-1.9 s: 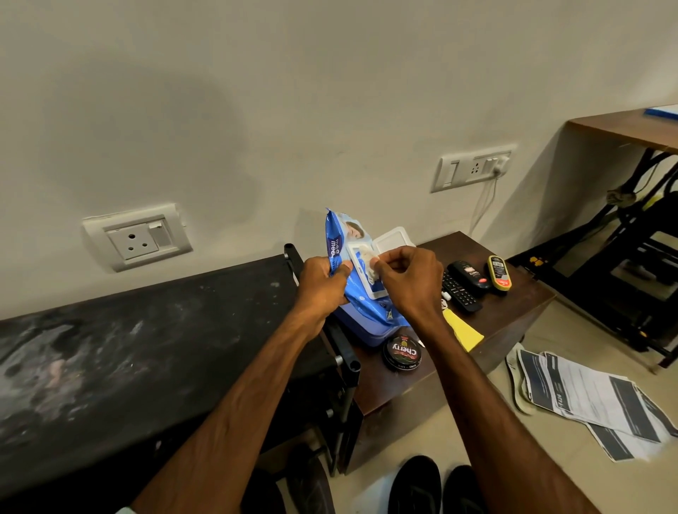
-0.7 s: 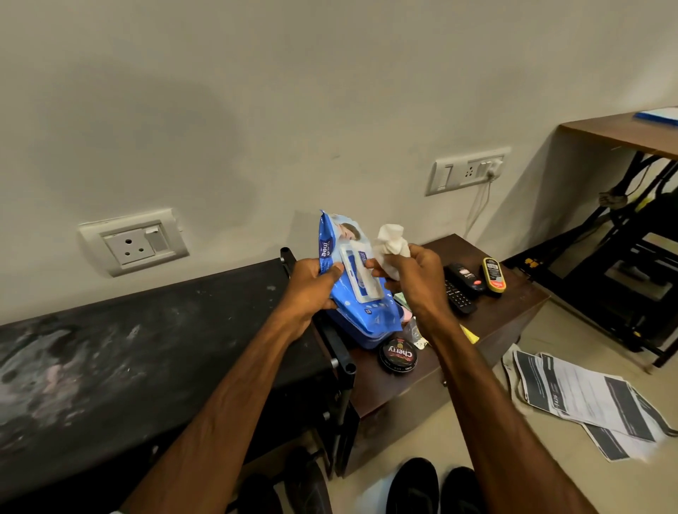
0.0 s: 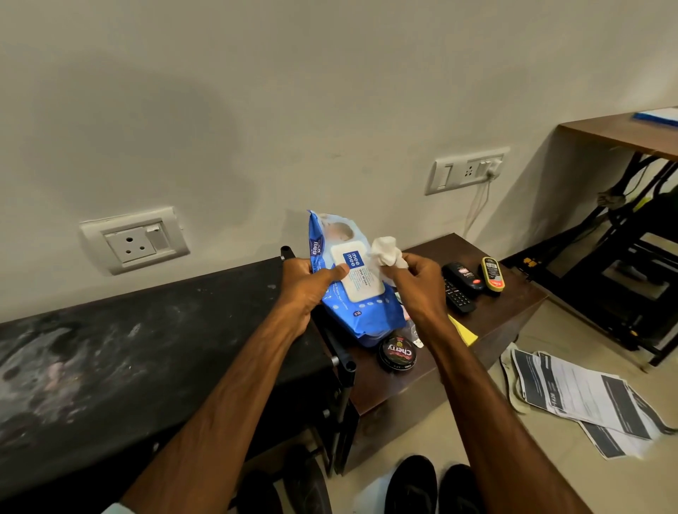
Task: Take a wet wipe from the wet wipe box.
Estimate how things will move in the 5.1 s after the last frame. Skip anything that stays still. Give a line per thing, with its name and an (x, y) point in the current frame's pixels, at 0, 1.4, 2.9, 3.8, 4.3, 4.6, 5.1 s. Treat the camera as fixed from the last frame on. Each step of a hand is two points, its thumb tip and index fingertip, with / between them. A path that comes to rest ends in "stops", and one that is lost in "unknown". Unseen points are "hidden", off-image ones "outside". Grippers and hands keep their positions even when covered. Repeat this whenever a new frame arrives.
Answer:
blue wet wipe pack: (355, 273) (358, 303) (356, 315) stops
white wet wipe: (389, 252) (378, 285) (193, 489) outside outside outside outside
left hand: (349, 271)/(340, 269) (345, 270)/(338, 252) (148, 509)/(160, 487) outside/(144, 507) outside/(171, 489) (127, 497)/(149, 496) (141, 495)/(142, 494)
right hand: (379, 259)/(380, 267) (382, 291)/(380, 286) (237, 473)/(225, 455) (182, 513)/(197, 480) outside/(195, 487) (208, 498)/(217, 482) (199, 499)/(210, 491)

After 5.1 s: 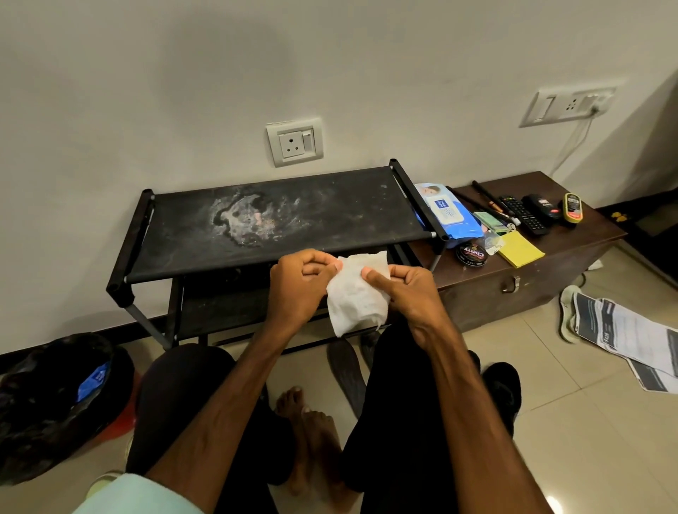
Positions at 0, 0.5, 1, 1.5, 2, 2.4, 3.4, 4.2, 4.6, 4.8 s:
white wet wipe: (358, 294) (361, 284) (360, 281) (374, 287) (397, 343) (395, 348) (387, 381) (385, 382) (402, 376) (420, 361)
dark insole with white zigzag marks: (369, 350) (369, 350) (369, 350) (369, 350) (369, 350) (369, 350) (369, 350) (382, 357) (390, 364) (411, 360)
left hand: (337, 263)/(335, 265) (344, 260)/(347, 268) (329, 251)/(333, 274) (344, 251)/(342, 264) (374, 313)/(363, 319) (384, 348)/(375, 356) (372, 374)/(371, 380) (362, 373)/(361, 376) (367, 354)/(363, 360) (371, 334)/(365, 348)
right hand: (365, 272)/(365, 276) (370, 275)/(370, 268) (373, 270)/(373, 267) (380, 283)/(379, 286) (402, 339)/(404, 340) (399, 344)/(402, 346) (389, 377)/(396, 373) (385, 382)/(400, 373) (398, 370)/(408, 366) (410, 348)/(419, 343)

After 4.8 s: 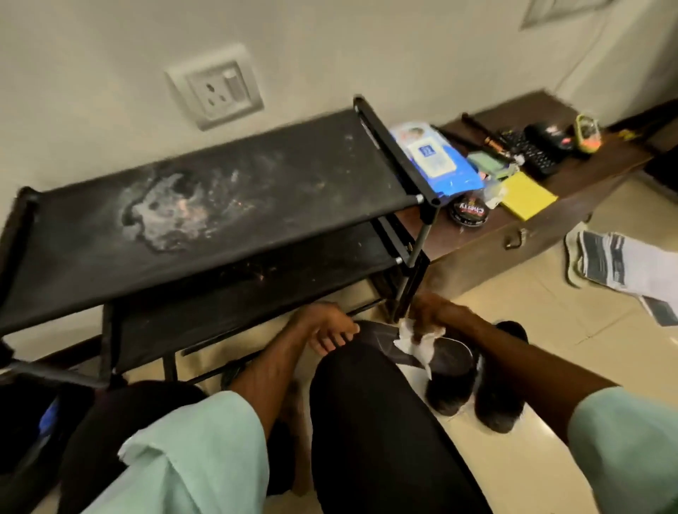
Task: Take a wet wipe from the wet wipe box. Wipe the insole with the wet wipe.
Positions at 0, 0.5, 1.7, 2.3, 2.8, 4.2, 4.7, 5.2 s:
white wet wipe: (418, 342) (416, 224) (210, 161) (193, 163) (192, 141) (178, 170) (184, 171) (186, 164)
dark insole with white zigzag marks: (408, 348) (340, 242) (254, 214) stops
left hand: (358, 327)/(353, 342) (238, 271)/(204, 305) (153, 142)/(156, 145) (144, 140)/(144, 143) (152, 132)/(147, 130) (135, 148)/(156, 161) (160, 160)/(145, 139) (170, 147)/(152, 142)
right hand: (405, 331)/(415, 321) (393, 220)/(399, 199) (203, 131)/(209, 127) (203, 129)/(211, 125) (203, 133)/(208, 119) (239, 159)/(221, 164) (200, 161)/(203, 156) (190, 154)/(205, 142)

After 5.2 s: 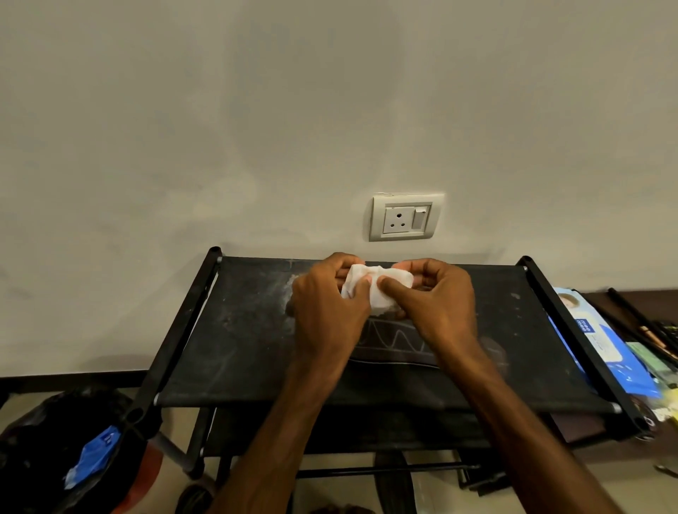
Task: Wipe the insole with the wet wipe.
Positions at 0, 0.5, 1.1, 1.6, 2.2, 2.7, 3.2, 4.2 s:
white wet wipe: (376, 286) (365, 277) (353, 270) (373, 286) (350, 298) (337, 312) (340, 314) (345, 311)
dark insole with white zigzag marks: (403, 340) (403, 340) (403, 340) (403, 340) (412, 344) (419, 346) stops
left hand: (373, 270)/(354, 257) (353, 251)/(359, 265) (338, 256)/(337, 248) (327, 285)/(319, 265) (334, 353)/(327, 285) (347, 359)/(317, 264) (346, 361)/(318, 266) (346, 361)/(317, 270)
right hand: (383, 279)/(397, 270) (361, 282)/(374, 243) (355, 267)/(356, 256) (369, 285)/(364, 272) (339, 306)/(328, 291) (324, 320)/(315, 305) (336, 322)/(318, 315) (333, 319)/(320, 314)

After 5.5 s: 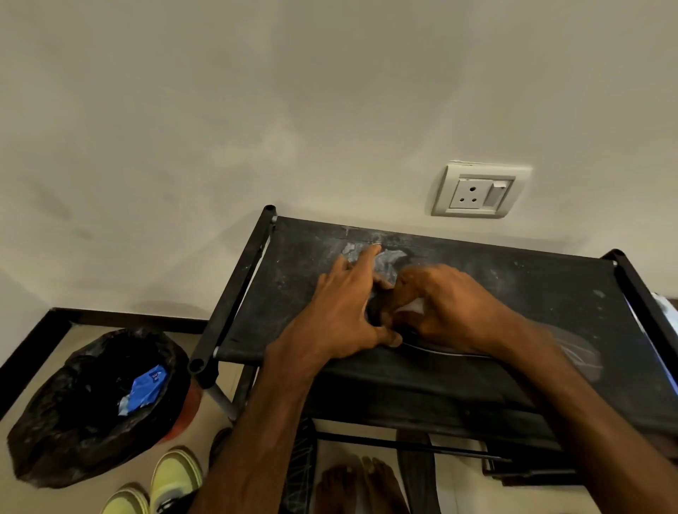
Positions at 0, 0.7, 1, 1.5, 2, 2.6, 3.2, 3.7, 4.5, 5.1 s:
white wet wipe: (411, 306) (407, 299) (412, 304) (441, 282) (420, 300) (411, 287) (406, 291) (403, 295) (459, 323) (476, 333)
dark insole with white zigzag marks: (482, 334) (489, 330) (485, 329) (483, 330) (472, 317) (474, 317) (475, 317) (475, 317) (479, 296) (476, 296)
left hand: (403, 340)/(380, 241) (403, 339)/(381, 242) (403, 338)/(379, 240) (393, 336)/(383, 256) (409, 344)/(388, 264) (410, 339)/(381, 256) (409, 338)/(382, 254) (410, 341)/(382, 255) (448, 349)/(406, 285) (451, 353)/(408, 284)
right hand: (391, 318)/(379, 312) (385, 305)/(372, 292) (396, 312)/(382, 304) (420, 281)/(415, 270) (402, 304)/(392, 296) (398, 289)/(387, 280) (390, 298)/(376, 289) (384, 302)/(369, 292) (439, 319)/(436, 309) (457, 331)/(446, 321)

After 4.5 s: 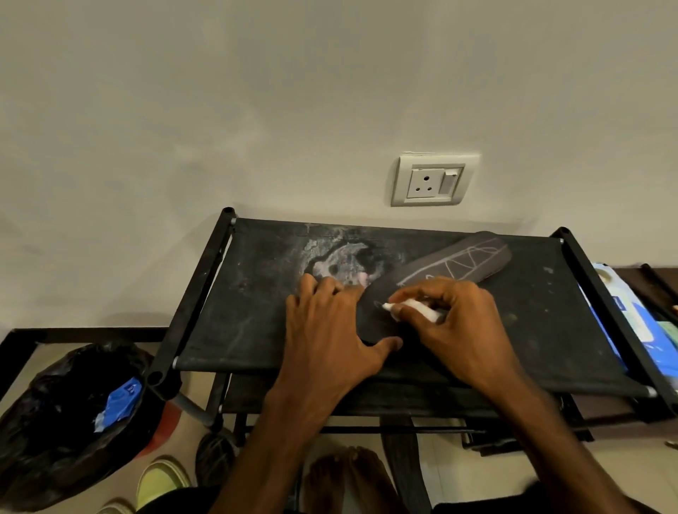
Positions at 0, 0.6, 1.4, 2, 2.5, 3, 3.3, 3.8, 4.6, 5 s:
white wet wipe: (416, 309) (434, 318) (426, 331) (446, 310) (426, 305) (414, 312) (412, 293) (406, 290) (402, 285) (396, 283)
left hand: (407, 336)/(366, 277) (410, 339)/(369, 276) (402, 333)/(376, 284) (406, 334)/(379, 283) (406, 336)/(379, 291) (401, 336)/(377, 289) (406, 336)/(377, 284) (404, 337)/(367, 269) (404, 340)/(357, 258) (405, 338)/(352, 253)
right hand: (398, 307)/(394, 298) (416, 317)/(406, 308) (405, 331)/(391, 330) (427, 307)/(418, 303) (411, 303)/(403, 297) (396, 313)/(386, 310) (399, 293)/(390, 290) (390, 290)/(379, 285) (390, 288)/(380, 282) (382, 285)/(373, 278)

